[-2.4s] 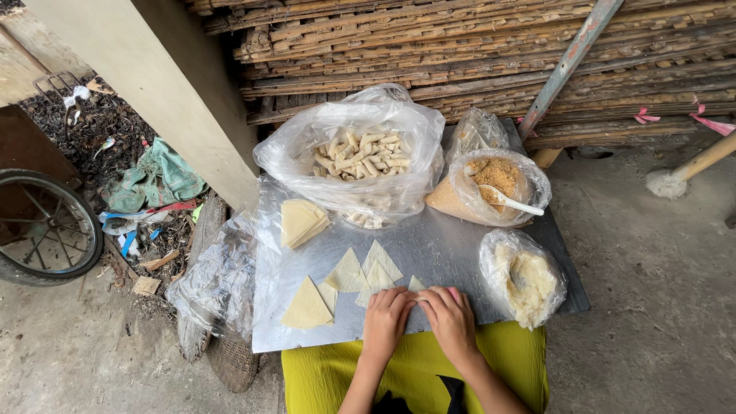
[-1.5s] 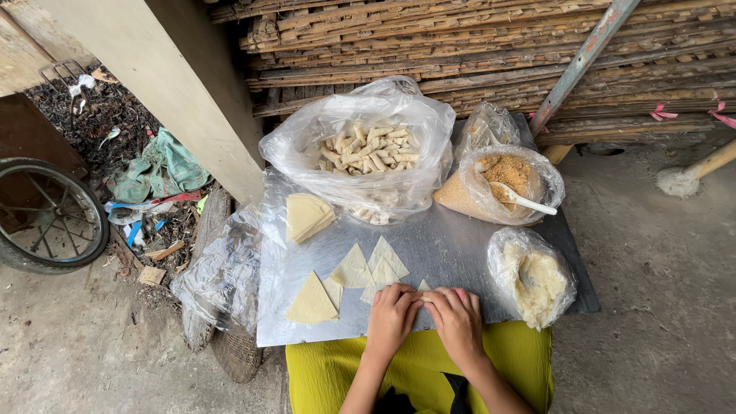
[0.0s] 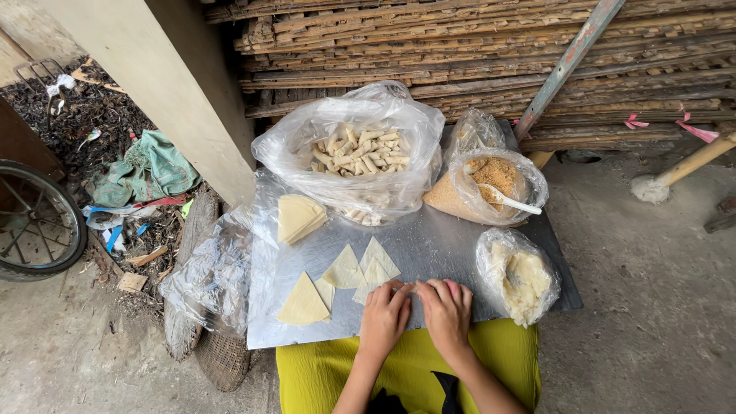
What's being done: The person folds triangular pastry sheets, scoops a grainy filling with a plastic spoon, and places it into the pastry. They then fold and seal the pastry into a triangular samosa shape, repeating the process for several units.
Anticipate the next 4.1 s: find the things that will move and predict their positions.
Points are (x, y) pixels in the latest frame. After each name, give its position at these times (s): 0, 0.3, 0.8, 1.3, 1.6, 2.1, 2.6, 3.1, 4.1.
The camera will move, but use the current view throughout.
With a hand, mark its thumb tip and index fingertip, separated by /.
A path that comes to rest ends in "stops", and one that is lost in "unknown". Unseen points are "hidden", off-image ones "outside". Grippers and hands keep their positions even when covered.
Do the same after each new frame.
white plastic spoon: (507, 201) (507, 201) (507, 201) (507, 201) (507, 198) (514, 199) (511, 201) (517, 222) (446, 291)
triangular pastry sheet: (414, 287) (411, 287) (438, 205) hidden hidden hidden hidden hidden hidden
triangular pastry sheet: (344, 269) (344, 269) (344, 269) (344, 269) (343, 267) (350, 272) (349, 268) (415, 289) (416, 298)
left hand: (408, 302)/(409, 284) (403, 301)/(406, 281) (374, 304)/(373, 295) (358, 295)/(356, 284) (349, 298)/(351, 282) (341, 285)/(340, 272) (338, 284)/(340, 275) (416, 297)/(415, 292) (407, 315)/(403, 309)
right hand: (420, 293)/(420, 281) (415, 299)/(422, 276) (442, 215)/(452, 207) (505, 220)/(516, 205) (521, 220)/(533, 202) (540, 211)/(536, 203) (535, 214)/(531, 207) (546, 240)/(538, 233) (479, 301)/(470, 296)

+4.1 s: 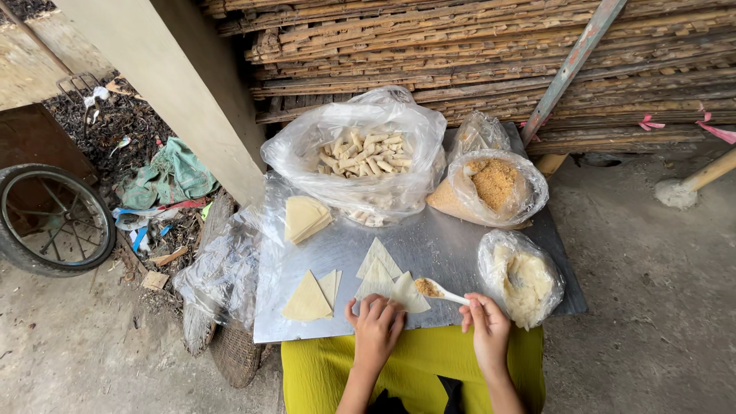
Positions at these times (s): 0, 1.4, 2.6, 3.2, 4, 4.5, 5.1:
white plastic spoon: (442, 293) (424, 303) (428, 301) (449, 265) (431, 294) (436, 293) (455, 279)
right hand: (473, 304)/(466, 298) (458, 315)/(454, 307) (458, 312)/(455, 305) (481, 269)/(473, 267) (461, 295)/(456, 291) (465, 297)/(461, 291) (487, 287)/(478, 284)

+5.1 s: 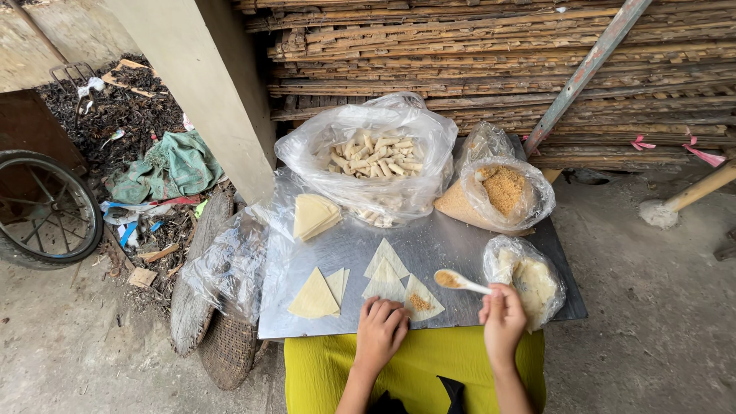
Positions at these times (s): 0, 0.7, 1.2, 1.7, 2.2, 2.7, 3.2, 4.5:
white plastic spoon: (462, 283) (507, 206) stops
right hand: (494, 291)/(484, 289) (505, 245)/(518, 229) (439, 312)/(444, 305) (436, 313)/(439, 308) (423, 325)/(426, 311) (427, 318)/(426, 312) (426, 321)/(421, 313) (422, 310)/(422, 304)

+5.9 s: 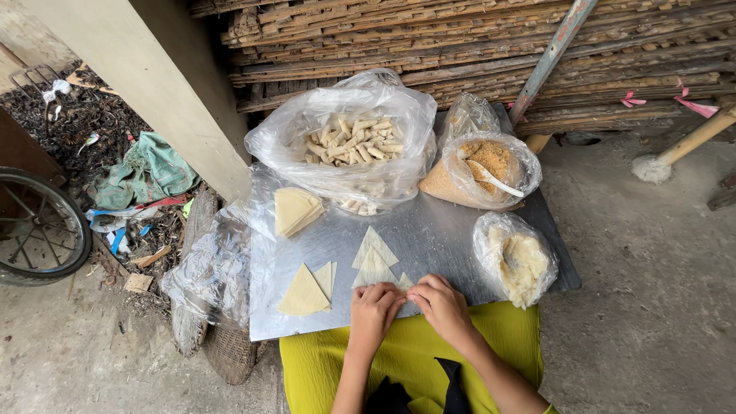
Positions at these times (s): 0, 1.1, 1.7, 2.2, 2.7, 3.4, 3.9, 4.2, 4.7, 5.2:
white plastic spoon: (495, 181) (495, 181) (495, 181) (495, 181) (495, 181) (495, 181) (495, 181) (492, 174) (500, 169) (514, 162)
triangular pastry sheet: (405, 289) (405, 284) (404, 283) (406, 288) (405, 285) (405, 220) hidden hidden hidden hidden
left hand: (404, 300)/(402, 295) (404, 296)/(403, 289) (402, 288)/(399, 283) (405, 291)/(403, 286) (403, 290)/(400, 278) (381, 293)/(382, 283) (366, 294)/(363, 286) (365, 288)/(363, 285) (362, 287)/(358, 277) (369, 289)/(368, 283)
right hand: (411, 296)/(411, 291) (415, 296)/(410, 287) (413, 294)/(409, 282) (412, 297)/(412, 284) (412, 293)/(410, 280) (412, 227)/(412, 216) (464, 193)/(481, 167) (500, 191)/(506, 176) (520, 177)/(517, 168) (538, 173)/(532, 164)

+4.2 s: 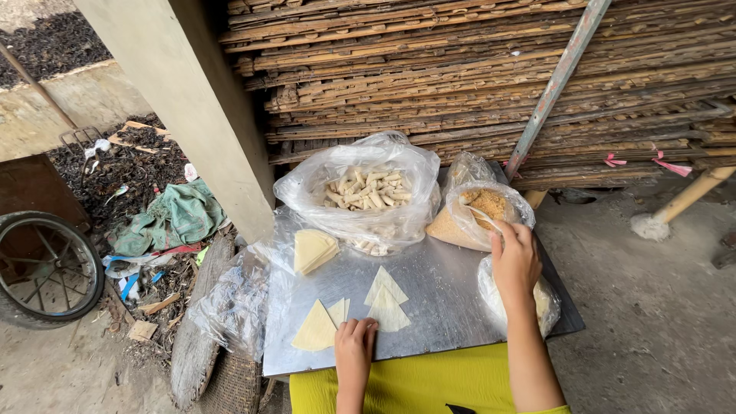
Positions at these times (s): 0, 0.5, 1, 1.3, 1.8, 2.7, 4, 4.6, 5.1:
white plastic spoon: (485, 219) (492, 214) (504, 210) (511, 223) (408, 310) (468, 254) (489, 232) stops
left hand: (373, 326)/(371, 323) (370, 326)/(367, 315) (377, 326)/(376, 321) (386, 312)/(384, 308) (380, 330)/(377, 324) (379, 330)/(379, 313) (380, 329)/(379, 322) (379, 324)/(378, 320) (374, 311)/(374, 307)
right hand: (494, 234)/(498, 221) (510, 221)/(507, 214) (526, 219)/(520, 212) (535, 234)/(526, 227) (432, 312)/(422, 309) (493, 276)/(489, 269) (394, 330)/(388, 307) (388, 336)/(386, 315) (384, 306)/(385, 304)

